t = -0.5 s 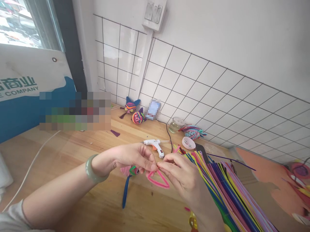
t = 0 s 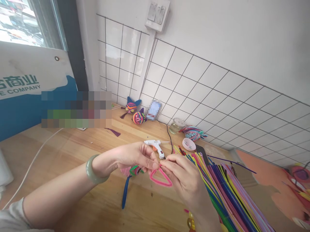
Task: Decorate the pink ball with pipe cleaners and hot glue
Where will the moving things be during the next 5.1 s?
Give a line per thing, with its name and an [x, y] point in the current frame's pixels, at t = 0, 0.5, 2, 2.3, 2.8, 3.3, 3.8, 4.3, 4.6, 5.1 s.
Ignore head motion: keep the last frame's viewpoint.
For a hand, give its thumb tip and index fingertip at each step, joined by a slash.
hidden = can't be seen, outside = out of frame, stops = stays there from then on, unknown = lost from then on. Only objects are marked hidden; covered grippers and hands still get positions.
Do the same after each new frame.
pink looped pipe cleaner: [158, 168] [163, 163] [160, 155] [160, 154] [160, 153] [160, 154] [160, 152] stops
left hand: [160, 169]/[158, 169] [165, 163]/[161, 165] [161, 146]/[159, 150] [161, 144]/[158, 150] [161, 145]/[159, 154] [161, 146]/[159, 152] [158, 141]/[158, 154] [162, 148]/[161, 153] [161, 146]/[160, 153] [160, 144]/[159, 150]
right hand: [165, 168]/[159, 165] [166, 167]/[162, 167] [159, 155]/[154, 159] [160, 154]/[157, 166] [160, 154]/[157, 163] [159, 154]/[156, 165] [160, 152]/[158, 163] [159, 153]/[157, 166] [158, 153]/[158, 166] [163, 150]/[156, 158]

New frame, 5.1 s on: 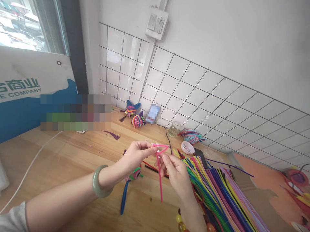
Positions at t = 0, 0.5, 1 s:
right hand: [162, 154]/[156, 162] [160, 159]/[155, 155] [160, 161]/[154, 153]

